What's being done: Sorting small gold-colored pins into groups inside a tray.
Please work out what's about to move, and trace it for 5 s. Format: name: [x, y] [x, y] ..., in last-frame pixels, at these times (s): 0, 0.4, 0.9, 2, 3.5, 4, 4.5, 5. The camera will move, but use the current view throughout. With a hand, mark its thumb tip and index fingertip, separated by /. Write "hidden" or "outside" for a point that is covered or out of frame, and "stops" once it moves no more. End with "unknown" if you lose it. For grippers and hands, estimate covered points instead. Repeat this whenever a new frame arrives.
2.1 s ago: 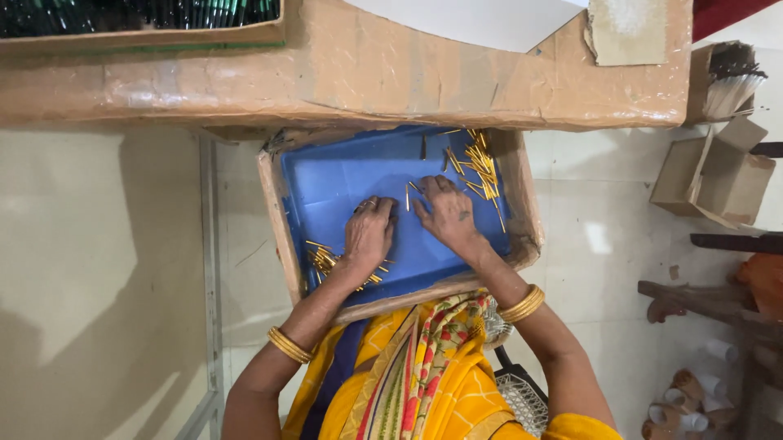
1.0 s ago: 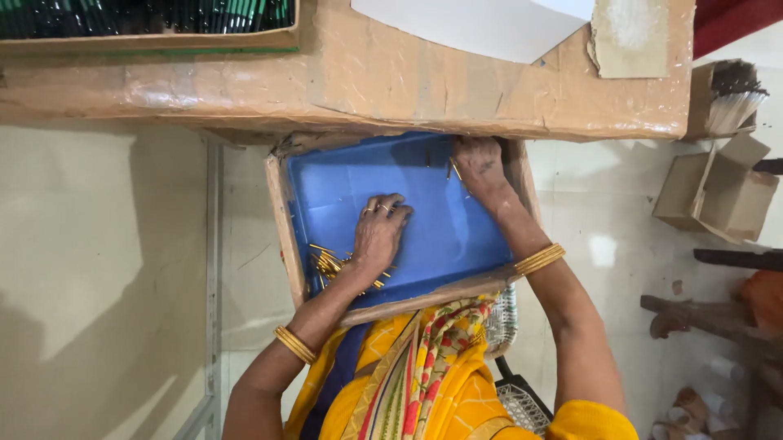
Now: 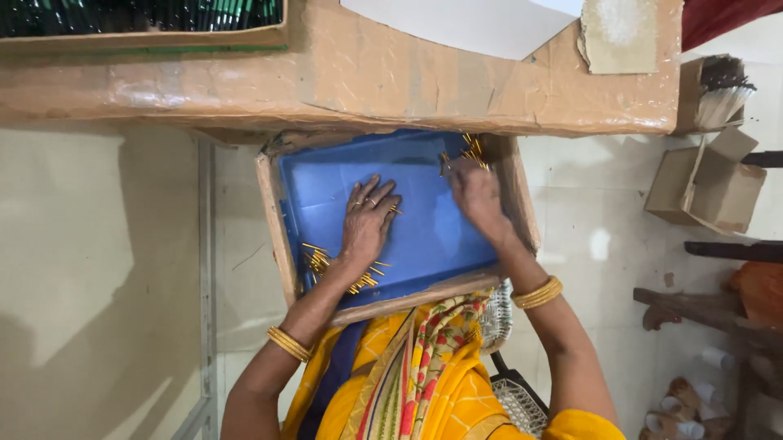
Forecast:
loose heap of gold pins: [472, 150] [473, 151] [477, 171] [477, 171] [479, 177] [472, 179] stops
left hand: [394, 214]/[399, 200] [395, 214]/[400, 200] [394, 215]/[395, 180] [394, 217]/[394, 192] [396, 218]/[401, 205] [391, 216]/[397, 191] [394, 219]/[401, 200] [391, 223]/[386, 181]
right hand: [446, 178]/[444, 169] [450, 174]/[453, 168] [409, 201]/[410, 187] [419, 191]/[414, 181] [418, 182]/[418, 157] [405, 203]/[408, 180] [420, 200]/[417, 182] [416, 213]/[417, 197]

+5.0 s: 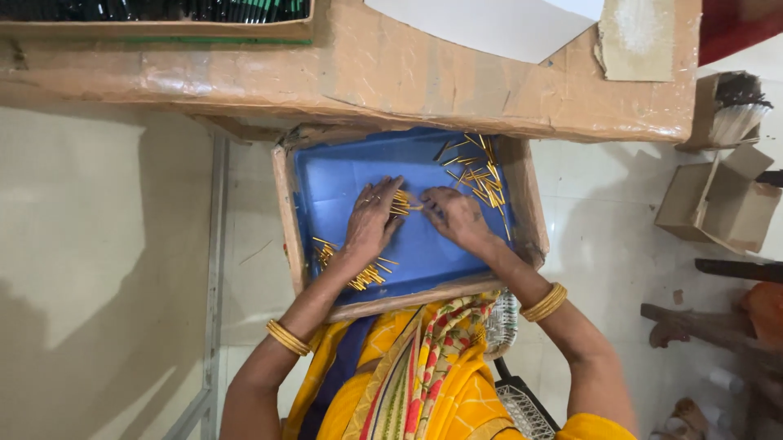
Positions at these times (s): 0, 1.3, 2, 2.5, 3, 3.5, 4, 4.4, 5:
bunch of gold pins: [400, 203] [392, 224] [397, 224] [397, 224] [398, 224] [395, 222] [396, 222] [399, 220] [399, 217]
left hand: [400, 220]/[398, 178] [384, 226]/[383, 223] [388, 229]/[400, 221] [385, 229]/[398, 217] [387, 228]/[397, 218] [383, 224]/[386, 210] [390, 231]/[391, 214] [393, 230]/[393, 203] [392, 229]/[395, 203]
right hand: [426, 212]/[427, 195] [416, 209]/[417, 199] [429, 214]/[427, 203] [420, 210]/[421, 201] [404, 191]/[396, 177] [407, 213]/[403, 206] [406, 181]/[411, 170] [411, 208]/[410, 201] [431, 168]/[427, 158]

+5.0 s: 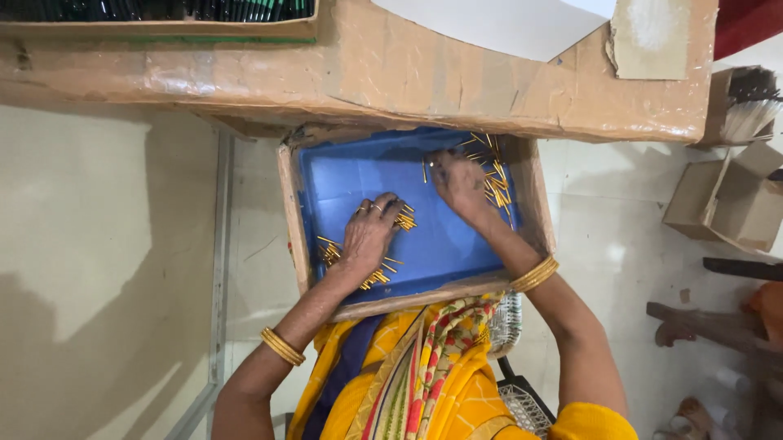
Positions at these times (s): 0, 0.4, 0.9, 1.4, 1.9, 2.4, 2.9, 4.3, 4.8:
right hand: [436, 169]/[433, 158] [416, 211]/[412, 196] [466, 162]/[456, 149] [428, 180]/[426, 174] [416, 206]/[412, 196] [457, 186]/[470, 184] [422, 205]/[428, 203] [459, 168]/[461, 167] [419, 210]/[413, 203]

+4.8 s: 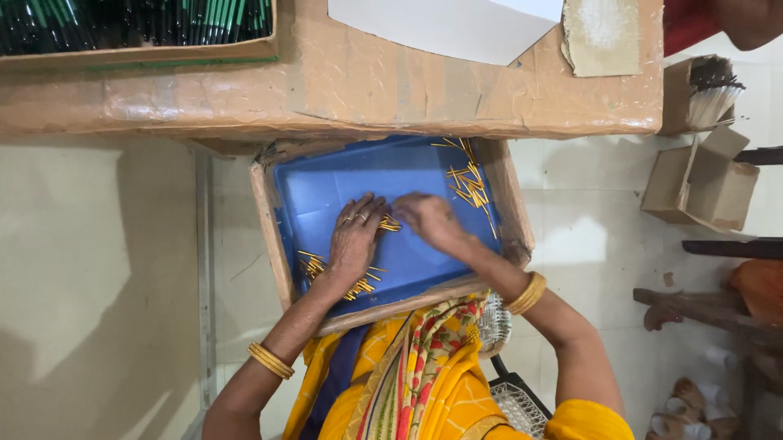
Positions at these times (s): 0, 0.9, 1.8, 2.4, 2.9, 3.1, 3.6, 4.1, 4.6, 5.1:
right hand: [402, 214]/[396, 208] [399, 202]/[398, 196] [460, 154]/[461, 150] [434, 158]/[433, 153] [391, 217]/[388, 205] [429, 191]/[425, 181] [466, 159]/[464, 142] [476, 152]/[473, 131] [474, 160]/[470, 154] [457, 159]/[454, 151]

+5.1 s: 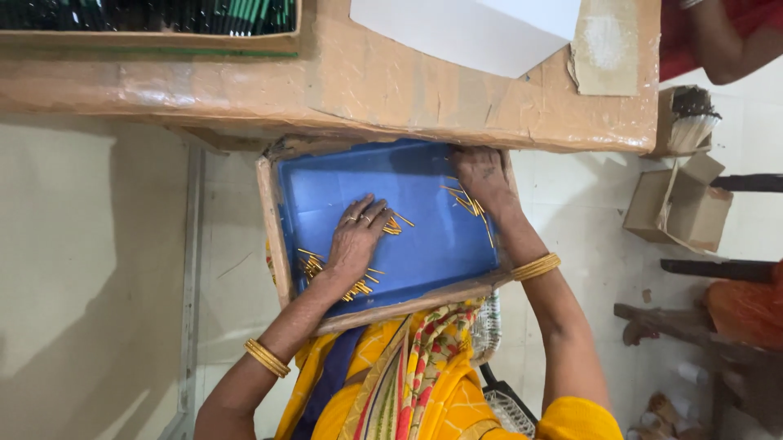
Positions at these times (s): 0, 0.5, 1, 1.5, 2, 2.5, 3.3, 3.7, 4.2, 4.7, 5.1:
loose heap of gold pins: [467, 199] [467, 199] [467, 199] [467, 199] [467, 199] [467, 199] [467, 199] [467, 199] [470, 186] [479, 187] [479, 187]
left hand: [376, 230]/[387, 209] [380, 229]/[389, 204] [376, 235]/[393, 213] [377, 237]/[394, 219] [377, 236]/[393, 217] [384, 245]/[401, 207] [397, 242]/[401, 220] [401, 247]/[400, 204] [401, 246]/[403, 214] [403, 245]/[402, 205] [402, 248]/[403, 213]
right hand: [458, 164]/[455, 157] [419, 181]/[420, 173] [413, 210]/[411, 202] [463, 173]/[460, 162] [452, 170]/[444, 160] [424, 201]/[422, 191] [453, 175]/[460, 172] [403, 224]/[405, 215] [471, 191]/[472, 190] [428, 208]/[424, 196] [456, 201]/[451, 190]

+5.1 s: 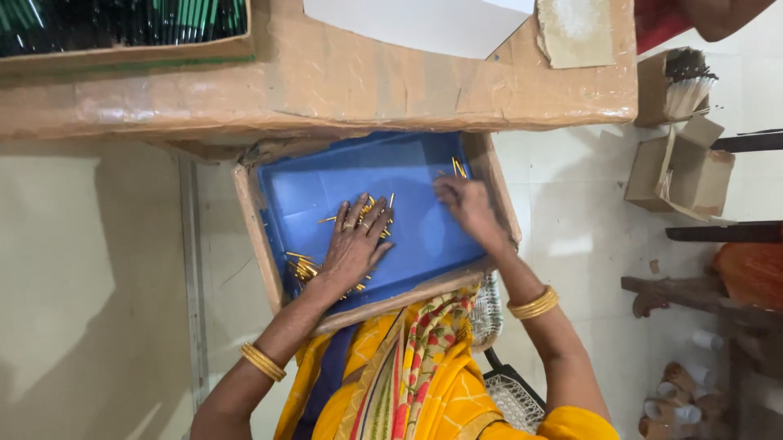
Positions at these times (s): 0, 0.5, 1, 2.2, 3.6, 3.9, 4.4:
loose heap of gold pins: [460, 174] [457, 172] [455, 170] [462, 179] [455, 164] [445, 163] [445, 162]
right hand: [443, 194]/[437, 183] [455, 195]/[451, 187] [450, 188]/[454, 183] [419, 183]/[405, 169] [460, 172]/[459, 163] [455, 174]/[452, 169] [450, 164]/[452, 167]

